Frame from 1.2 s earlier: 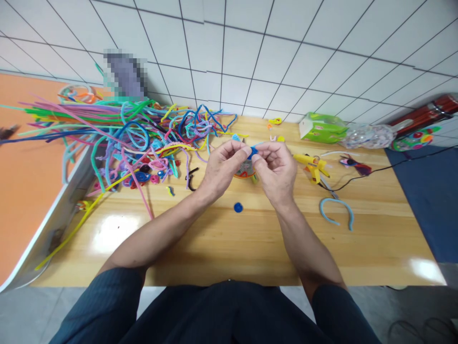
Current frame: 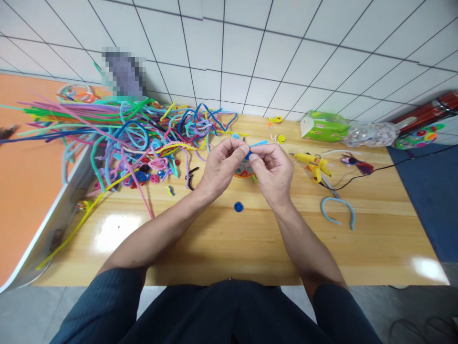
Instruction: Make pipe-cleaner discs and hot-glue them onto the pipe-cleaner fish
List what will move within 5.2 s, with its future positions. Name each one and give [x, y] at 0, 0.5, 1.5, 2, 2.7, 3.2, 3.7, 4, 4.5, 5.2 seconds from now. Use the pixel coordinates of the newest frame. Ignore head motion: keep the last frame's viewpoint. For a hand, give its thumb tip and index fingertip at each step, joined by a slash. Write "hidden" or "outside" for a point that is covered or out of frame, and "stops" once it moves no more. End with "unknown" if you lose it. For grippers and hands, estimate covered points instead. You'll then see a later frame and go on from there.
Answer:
blue pipe-cleaner disc: [248, 155] [249, 153] [253, 151] [252, 153] [278, 180] [281, 198] [256, 202] [248, 203] stops
left hand: [257, 144]/[245, 153] [258, 145]/[246, 156] [260, 147]/[247, 157] [261, 147]/[249, 157] [287, 180]/[268, 180] [290, 200]/[275, 200] [260, 202]/[254, 203] [247, 201]/[246, 205] stops
right hand: [248, 154]/[250, 152] [248, 152]/[249, 154] [248, 154]/[252, 149] [250, 155]/[252, 153] [277, 182]/[277, 184] [280, 201]/[278, 189] [259, 197]/[257, 198] [250, 200]/[251, 201] stops

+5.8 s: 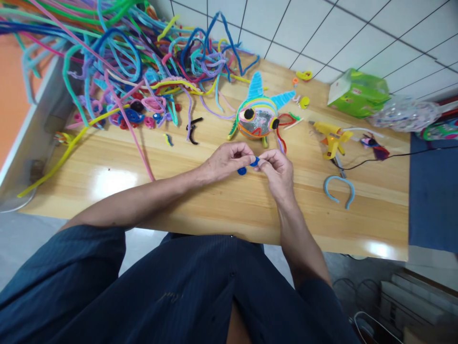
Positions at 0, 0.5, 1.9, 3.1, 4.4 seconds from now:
left hand: [260, 161]/[251, 164] [260, 156]/[248, 159] [258, 159]/[248, 161] [257, 158]/[252, 161] [251, 158]/[251, 164]

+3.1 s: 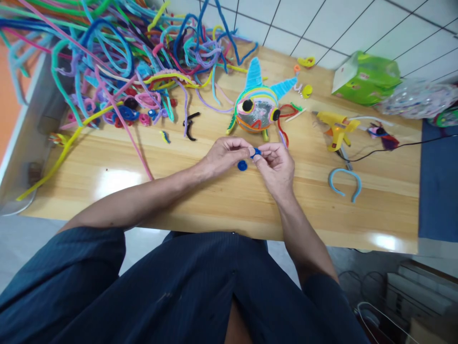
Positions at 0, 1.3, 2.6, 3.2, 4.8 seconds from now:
yellow hot glue gun: [339, 126] [339, 126] [339, 126] [339, 126] [362, 111]
right hand: [252, 155]/[258, 150] [256, 157]/[258, 162] [255, 158]/[252, 155] [256, 156]/[255, 156] [340, 123]/[339, 124]

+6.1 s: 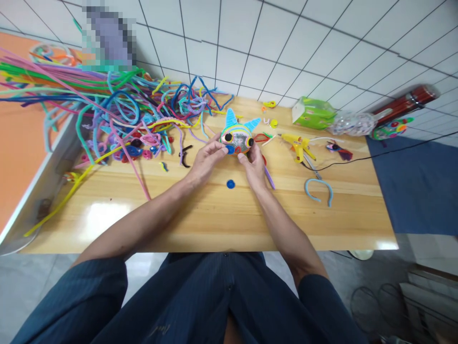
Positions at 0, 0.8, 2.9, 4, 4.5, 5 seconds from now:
blue pipe-cleaner disc: [230, 149] [231, 122] [239, 147] [241, 152] stops
pipe-cleaner fish with blue fins: [238, 140] [238, 114] [237, 110] stops
yellow hot glue gun: [298, 144] [298, 144] [282, 134] [273, 143] stops
left hand: [230, 148]/[225, 153] [230, 122]/[224, 126] [237, 146]/[235, 150] [238, 151]/[238, 155] stops
right hand: [238, 154]/[247, 137] [238, 126]/[246, 116] [268, 141]/[278, 141] [266, 151]/[269, 149] stops

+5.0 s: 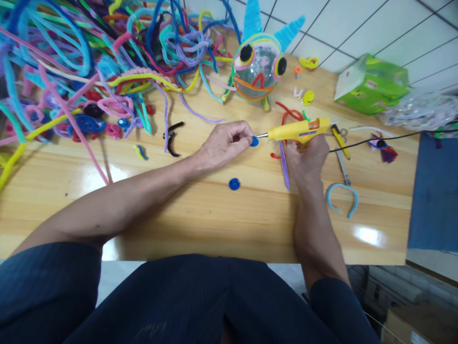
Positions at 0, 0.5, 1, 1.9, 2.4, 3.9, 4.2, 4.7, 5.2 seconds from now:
yellow hot glue gun: [301, 130] [300, 131] [300, 130] [300, 131] [357, 113] [349, 115] stops
left hand: [251, 141]/[249, 145] [250, 141]/[248, 146] [250, 140]/[248, 145] [250, 137]/[248, 143] [249, 134]/[246, 137] [256, 147]/[254, 151] stops
right hand: [288, 142]/[295, 140] [288, 143]/[294, 140] [287, 141]/[294, 138] [288, 142]/[294, 139] [335, 125]/[337, 124] [259, 149]/[256, 153] stops

